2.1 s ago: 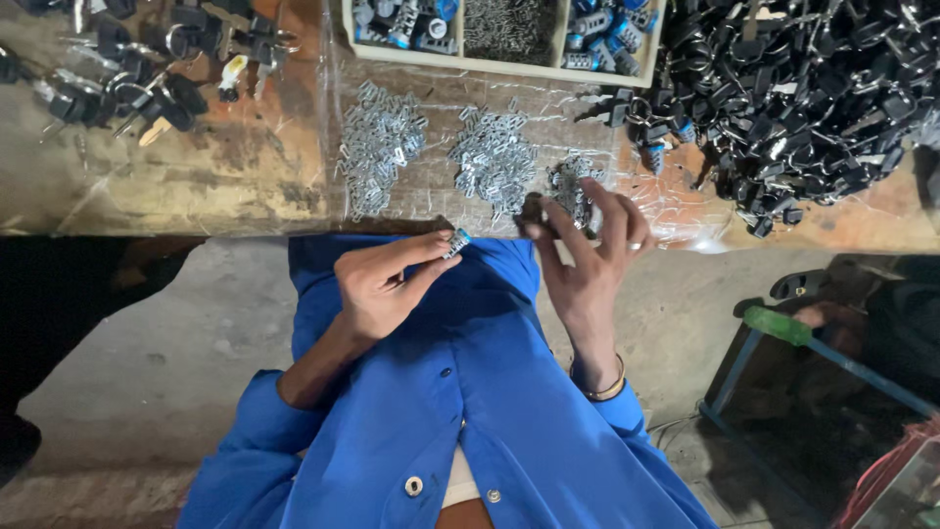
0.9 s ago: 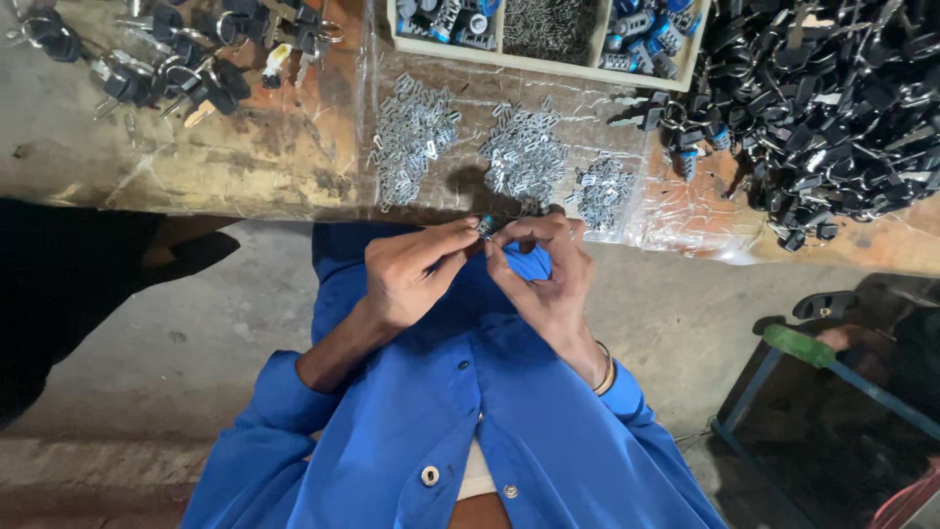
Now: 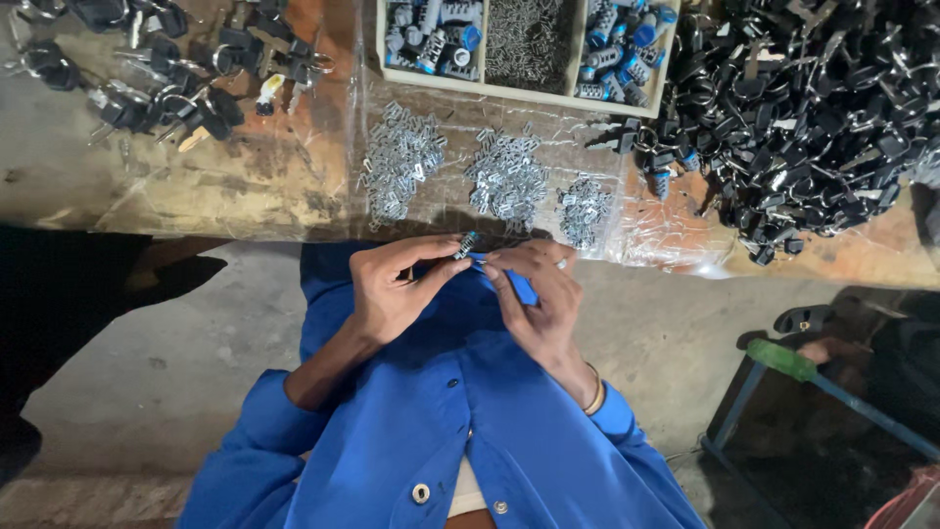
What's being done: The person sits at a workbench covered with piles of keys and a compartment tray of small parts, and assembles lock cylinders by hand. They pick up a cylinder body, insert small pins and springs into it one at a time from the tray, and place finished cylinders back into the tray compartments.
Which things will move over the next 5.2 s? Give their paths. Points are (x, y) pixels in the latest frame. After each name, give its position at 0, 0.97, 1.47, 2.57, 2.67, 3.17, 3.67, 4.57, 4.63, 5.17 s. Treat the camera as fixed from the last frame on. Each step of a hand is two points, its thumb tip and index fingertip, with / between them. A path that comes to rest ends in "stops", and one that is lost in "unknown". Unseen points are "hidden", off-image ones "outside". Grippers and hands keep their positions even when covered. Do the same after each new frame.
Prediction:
silver lock cylinder with blue cap: (466, 245) (467, 264) (469, 246) (466, 247) (469, 251) (468, 246) (465, 255) (463, 233) (461, 232) (461, 298)
black-headed keys on a ring: (621, 135) (654, 165) (709, 201) (520, 262) (520, 263) (534, 241) (507, 261) (518, 227) (519, 226) (509, 285)
left hand: (459, 263)/(452, 242) (464, 263)/(472, 247) (459, 248)/(468, 229) (469, 254)/(439, 247) (460, 254)/(415, 245) (456, 245)/(407, 239) (463, 262)/(412, 254) (464, 245)/(459, 217) (461, 242)/(458, 217) (449, 291)/(455, 280)
right hand: (491, 269)/(498, 261) (609, 151)/(644, 132) (739, 211)/(746, 206) (494, 268)/(527, 252) (497, 276)/(522, 254) (522, 257)/(531, 243) (507, 289)/(488, 268) (494, 235)/(497, 213) (490, 234)/(493, 213) (493, 310)/(498, 293)

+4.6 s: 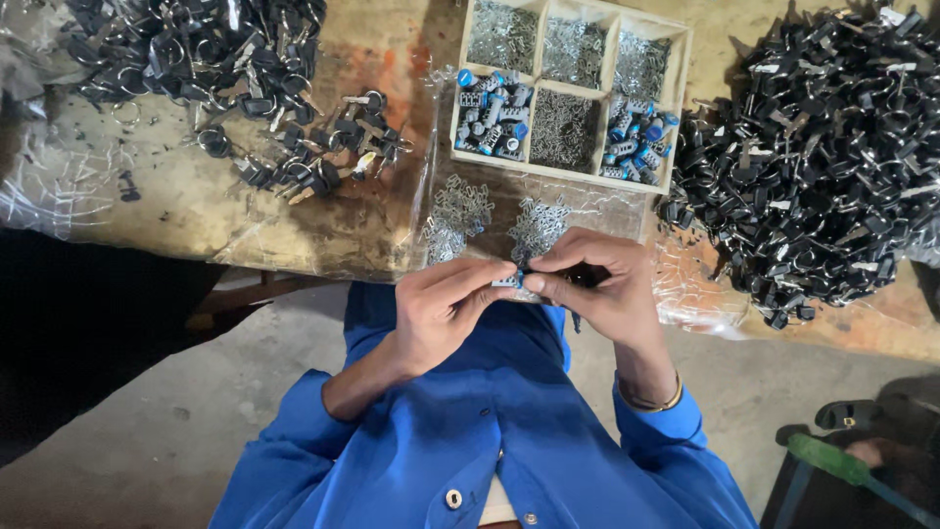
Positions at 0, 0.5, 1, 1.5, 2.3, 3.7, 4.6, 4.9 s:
silver lock cylinder with blue cap: (508, 279) (507, 334) hidden hidden hidden hidden hidden hidden
black-headed keys on a ring: (558, 275) (551, 321) hidden hidden hidden hidden hidden hidden
black-headed keys on a ring: hidden hidden hidden hidden (714, 223) (743, 240) (656, 215) (635, 205)
left hand: (508, 288)/(508, 265) (495, 330)/(503, 317) (530, 458)/(633, 484) (639, 492)/outside (624, 117)/(629, 99) (604, 375)/(663, 375) (549, 113)/(552, 91) (551, 115)/(555, 92)
right hand: (532, 284)/(536, 265) (535, 345)/(540, 329) (803, 44)/outside (685, 195)/(698, 170) (700, 220)/(713, 214) (768, 211)/(759, 221) (655, 229)/(676, 223) (632, 228)/(627, 211)

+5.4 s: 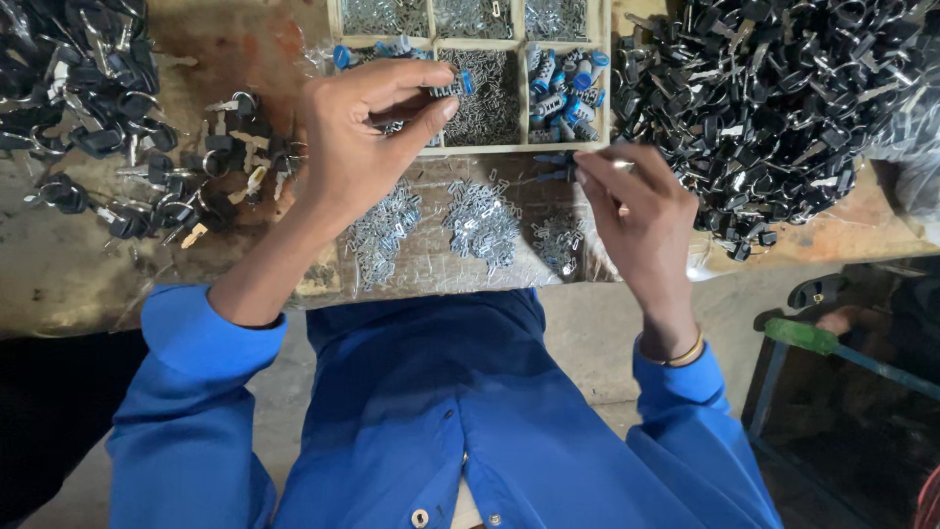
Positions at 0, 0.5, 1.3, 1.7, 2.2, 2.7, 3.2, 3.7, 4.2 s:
left hand: (448, 101)/(446, 70) (437, 93)/(432, 54) (454, 107)/(452, 72) (457, 110)/(453, 76) (460, 115)/(453, 83) (461, 114)/(455, 87) (456, 107)/(453, 78) (459, 111)/(452, 82) (459, 114)/(452, 85)
right hand: (581, 172)/(579, 154) (453, 117)/(459, 93) (497, 66)/(507, 60) (501, 65)/(515, 59) (482, 90)/(483, 73) (483, 92)/(478, 76) (490, 99)/(496, 83) (481, 87)/(476, 76) (471, 90)/(469, 78)

